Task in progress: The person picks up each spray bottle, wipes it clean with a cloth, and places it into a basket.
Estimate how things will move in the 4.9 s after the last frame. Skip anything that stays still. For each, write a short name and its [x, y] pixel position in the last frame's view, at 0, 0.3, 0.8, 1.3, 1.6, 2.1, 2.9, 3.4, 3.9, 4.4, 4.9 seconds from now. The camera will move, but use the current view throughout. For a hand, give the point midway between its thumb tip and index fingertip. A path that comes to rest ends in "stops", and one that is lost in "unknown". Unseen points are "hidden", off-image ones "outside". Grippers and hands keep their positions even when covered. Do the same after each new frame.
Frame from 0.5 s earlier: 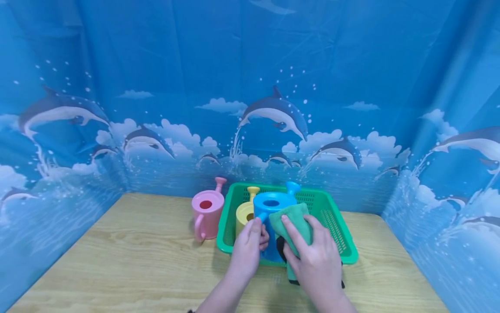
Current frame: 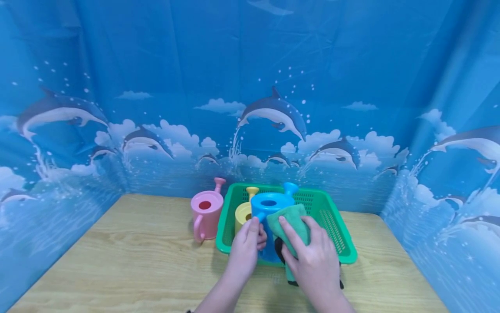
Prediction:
blue plastic watering can: [269, 223] [266, 219] [264, 214] [266, 214] [267, 213] [265, 212] [262, 218] stops
green cloth with black trim: [291, 230] [288, 231] [283, 237] [282, 245] [283, 245] [284, 238] [284, 220] [282, 230] [279, 243] [282, 246] [284, 229]
left hand: [260, 224] [256, 222] [248, 217] [246, 216] [245, 215] [246, 216] [249, 217] [245, 217] [238, 213] [239, 213] [241, 216]
right hand: [280, 229] [278, 234] [272, 242] [271, 255] [271, 254] [272, 242] [272, 220] [270, 234] [268, 250] [271, 255] [273, 230]

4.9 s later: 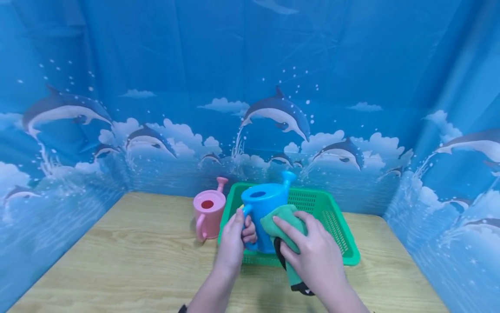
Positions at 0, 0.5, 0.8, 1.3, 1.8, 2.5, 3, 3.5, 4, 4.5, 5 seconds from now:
green cloth with black trim: [287, 230] [290, 222] [288, 228] [288, 240] [290, 250] [286, 224] [287, 223] [284, 243] [289, 248] [291, 228] [294, 222]
left hand: [244, 216] [244, 216] [242, 215] [236, 212] [236, 213] [234, 214] [235, 215] [227, 214] [227, 213] [233, 216] [233, 216]
right hand: [275, 231] [279, 219] [277, 227] [275, 244] [279, 255] [275, 223] [276, 221] [271, 245] [277, 249] [281, 224] [284, 214]

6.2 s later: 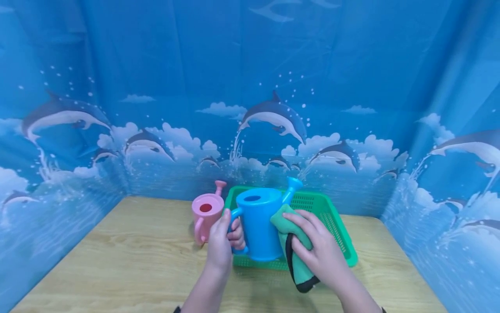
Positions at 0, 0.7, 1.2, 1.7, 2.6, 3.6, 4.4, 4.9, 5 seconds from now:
blue plastic watering can: [261, 224] [263, 225] [256, 219] [256, 220] [260, 222] [271, 228] [262, 222] [265, 225] [265, 225]
green cloth with black trim: [295, 240] [299, 234] [296, 251] [301, 263] [305, 255] [309, 232] [307, 251] [306, 247] [305, 244]
right hand: [288, 225] [291, 215] [287, 234] [289, 243] [292, 228] [306, 204] [297, 224] [299, 220] [299, 217]

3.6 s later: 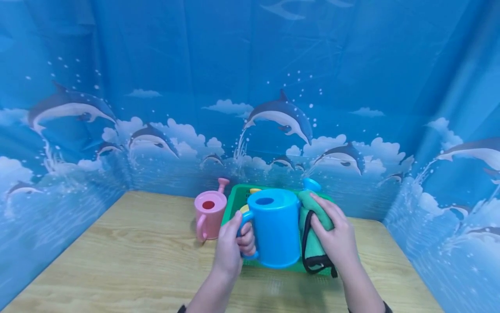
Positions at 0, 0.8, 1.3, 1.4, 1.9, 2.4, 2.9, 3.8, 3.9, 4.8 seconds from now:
blue plastic watering can: [276, 228] [267, 222] [270, 225] [270, 225] [271, 225] [271, 225] [267, 222] [260, 217] stops
green cloth with black trim: [313, 233] [311, 252] [311, 248] [309, 245] [309, 238] [309, 233] [304, 240] [309, 260] [311, 263] [325, 256]
left hand: [240, 222] [231, 219] [236, 219] [236, 219] [238, 220] [239, 220] [233, 218] [226, 216] [226, 216] [234, 217]
right hand: [311, 205] [301, 225] [304, 221] [303, 218] [303, 209] [303, 206] [297, 214] [295, 232] [297, 233] [313, 226]

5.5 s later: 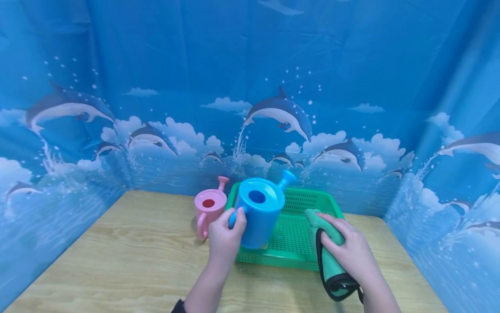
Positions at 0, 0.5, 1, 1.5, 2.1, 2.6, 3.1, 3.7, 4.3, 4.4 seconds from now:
blue plastic watering can: [259, 214] [255, 208] [255, 208] [262, 216] [265, 218] [267, 220] [263, 222] [260, 220] [263, 230] [264, 231]
green cloth with black trim: [329, 252] [330, 252] [330, 252] [333, 250] [334, 247] [324, 238] [305, 228] [286, 217] [255, 211] [249, 209]
left hand: [240, 220] [244, 223] [252, 230] [262, 241] [266, 244] [268, 246] [270, 248] [273, 249] stops
right hand: [317, 221] [318, 221] [318, 221] [322, 219] [325, 216] [309, 209] [285, 214] [275, 223] [253, 216] [248, 215]

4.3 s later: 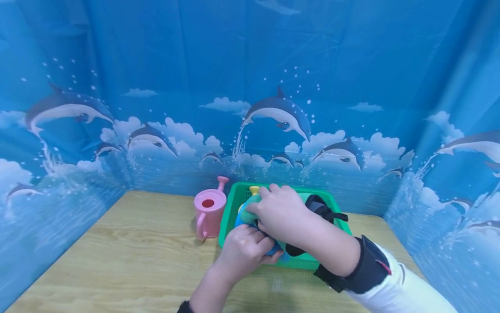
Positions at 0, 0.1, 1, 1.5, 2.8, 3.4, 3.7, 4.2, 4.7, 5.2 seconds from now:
blue plastic watering can: [262, 230] [263, 231] [260, 226] [262, 227] [271, 235] [271, 233] [271, 235] [272, 236] [268, 232] [266, 230]
green cloth with black trim: [254, 211] [248, 209] [277, 217] [297, 224] [306, 221] [306, 219] [289, 211] [284, 209] [306, 214] [316, 219]
left hand: [273, 249] [273, 249] [266, 247] [266, 250] [270, 256] [269, 257] [270, 258] [268, 260] [264, 255] [264, 256]
right hand: [252, 216] [247, 215] [264, 217] [270, 215] [273, 211] [276, 207] [263, 201] [259, 198] [277, 204] [286, 205]

